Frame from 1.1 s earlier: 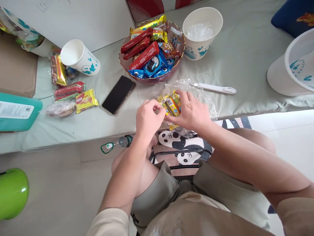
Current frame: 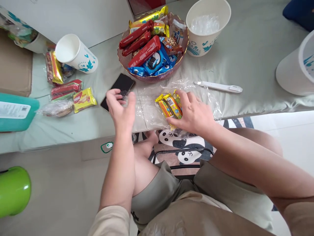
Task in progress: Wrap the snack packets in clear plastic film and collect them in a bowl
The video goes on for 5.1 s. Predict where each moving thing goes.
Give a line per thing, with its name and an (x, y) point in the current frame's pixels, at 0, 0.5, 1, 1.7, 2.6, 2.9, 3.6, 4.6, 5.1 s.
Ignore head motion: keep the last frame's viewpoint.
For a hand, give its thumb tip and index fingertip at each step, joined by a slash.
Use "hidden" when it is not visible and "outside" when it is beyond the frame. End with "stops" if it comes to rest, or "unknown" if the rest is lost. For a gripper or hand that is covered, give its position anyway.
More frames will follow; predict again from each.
bunch of yellow snack packets: (170, 106) (171, 106) (175, 105) (180, 104) (209, 49) outside outside outside (136, 48)
clear plastic film: (174, 106) (177, 105) (178, 107) (179, 109) (184, 107) (183, 110) stops
right hand: (168, 118)/(175, 93) (175, 118)/(174, 94) (180, 116)/(179, 95) (186, 115)/(183, 94) (191, 73)/(197, 28) outside outside (179, 34)/(190, 22) (134, 49)/(128, 47)

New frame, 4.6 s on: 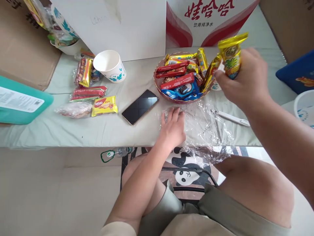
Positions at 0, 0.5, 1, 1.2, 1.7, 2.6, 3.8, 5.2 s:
bunch of yellow snack packets: (231, 56) (170, 74) (188, 68) stops
clear plastic film: (201, 131) (200, 130) (197, 132) (195, 130) (197, 128) (199, 149) (194, 138) (210, 141)
left hand: (178, 131)/(182, 114) (179, 128)/(182, 114) (178, 132)/(182, 115) (178, 133)/(181, 113) (200, 146)/(201, 132) (214, 185)/(206, 184) (172, 106)/(168, 117) (174, 132)/(159, 118)
right hand: (216, 75)/(230, 72) (174, 77)/(169, 73) (217, 117)/(226, 104) (215, 126)/(216, 121) (223, 117)/(224, 119) (217, 119)/(213, 117) (213, 129)/(216, 130) (249, 133)/(269, 103)

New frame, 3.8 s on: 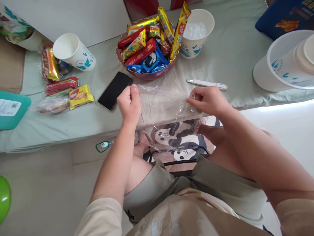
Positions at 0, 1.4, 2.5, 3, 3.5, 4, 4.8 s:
clear plastic film: (168, 113) (172, 108) (174, 86) (173, 102) (173, 100) (171, 106) (170, 99)
left hand: (134, 81)/(139, 96) (130, 104)/(111, 91) (125, 86)/(116, 73) (149, 112)/(142, 93) (143, 113)/(142, 98) (141, 115)/(141, 97) (134, 85)/(137, 85)
right hand: (187, 101)/(191, 102) (211, 93)/(230, 57) (213, 79)/(225, 57) (201, 86)/(208, 72) (199, 90)/(206, 76) (205, 99)/(206, 82) (174, 102)/(182, 104)

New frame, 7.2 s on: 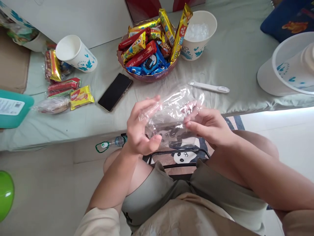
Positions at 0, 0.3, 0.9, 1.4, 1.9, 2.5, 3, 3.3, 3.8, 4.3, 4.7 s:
clear plastic film: (173, 115) (171, 111) (168, 109) (169, 113) (169, 109) (170, 101) (167, 100) (169, 105) (168, 110) (171, 117) (172, 111)
left hand: (161, 133)/(160, 108) (150, 103)/(156, 95) (152, 97)/(157, 101) (157, 95)/(164, 102) (162, 102)/(162, 102) (151, 95)/(154, 98) (161, 105)/(161, 103) (158, 104)/(156, 103) (156, 110)/(155, 104) (160, 114)/(161, 95) (170, 115)/(173, 106)
right hand: (184, 125)/(184, 126) (179, 107)/(182, 106) (187, 89)/(183, 94) (175, 105)/(180, 109) (178, 99)/(183, 105) (181, 97)/(188, 83) (174, 105)/(172, 102) (177, 106)/(176, 103) (180, 101)/(176, 112) (171, 127)/(175, 125) (170, 123)/(175, 127)

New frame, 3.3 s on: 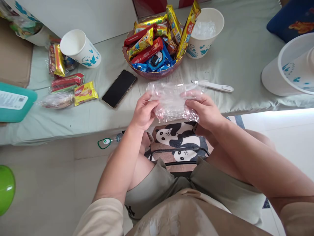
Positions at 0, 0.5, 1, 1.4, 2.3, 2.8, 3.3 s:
clear plastic film: (174, 102) (173, 107) (175, 114) (176, 108) (177, 103) (217, 26) hidden
left hand: (163, 101)/(161, 100) (161, 106)/(160, 101) (164, 111)/(166, 92) (175, 112)/(178, 103) (177, 112)/(173, 95) (153, 87)/(150, 83) (148, 81)/(144, 72)
right hand: (183, 103)/(181, 100) (186, 98)/(180, 109) (175, 124)/(180, 123) (175, 120)/(180, 124) (179, 105)/(183, 103) (221, 46)/(224, 37) (196, 44)/(201, 44)

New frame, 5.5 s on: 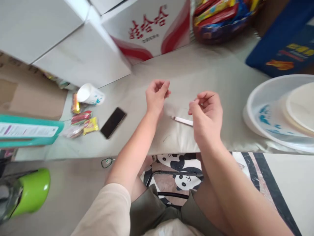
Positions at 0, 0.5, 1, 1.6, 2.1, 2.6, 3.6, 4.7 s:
empty paper cup with teal leaf print: (91, 95) (91, 95) (90, 97) (118, 92) (111, 91) (111, 91) (111, 91) hidden
white tray of wrapped snacks: (63, 84) (63, 84) (63, 84) (63, 84) (63, 84) (64, 86) (69, 93) (45, 96)
left hand: (167, 78)/(165, 82) (103, 128)/(100, 128) (78, 132)/(83, 130) (71, 137)/(75, 134) (58, 141)/(69, 135) (55, 127)/(64, 120) (55, 132)/(64, 125) (48, 135)/(61, 127)
right hand: (190, 103)/(198, 98) (137, 132)/(141, 134) (88, 103)/(93, 101) (120, 99)/(120, 93) (76, 114)/(77, 111) (66, 97)/(71, 94) (68, 103)/(70, 101) (47, 109)/(49, 107)

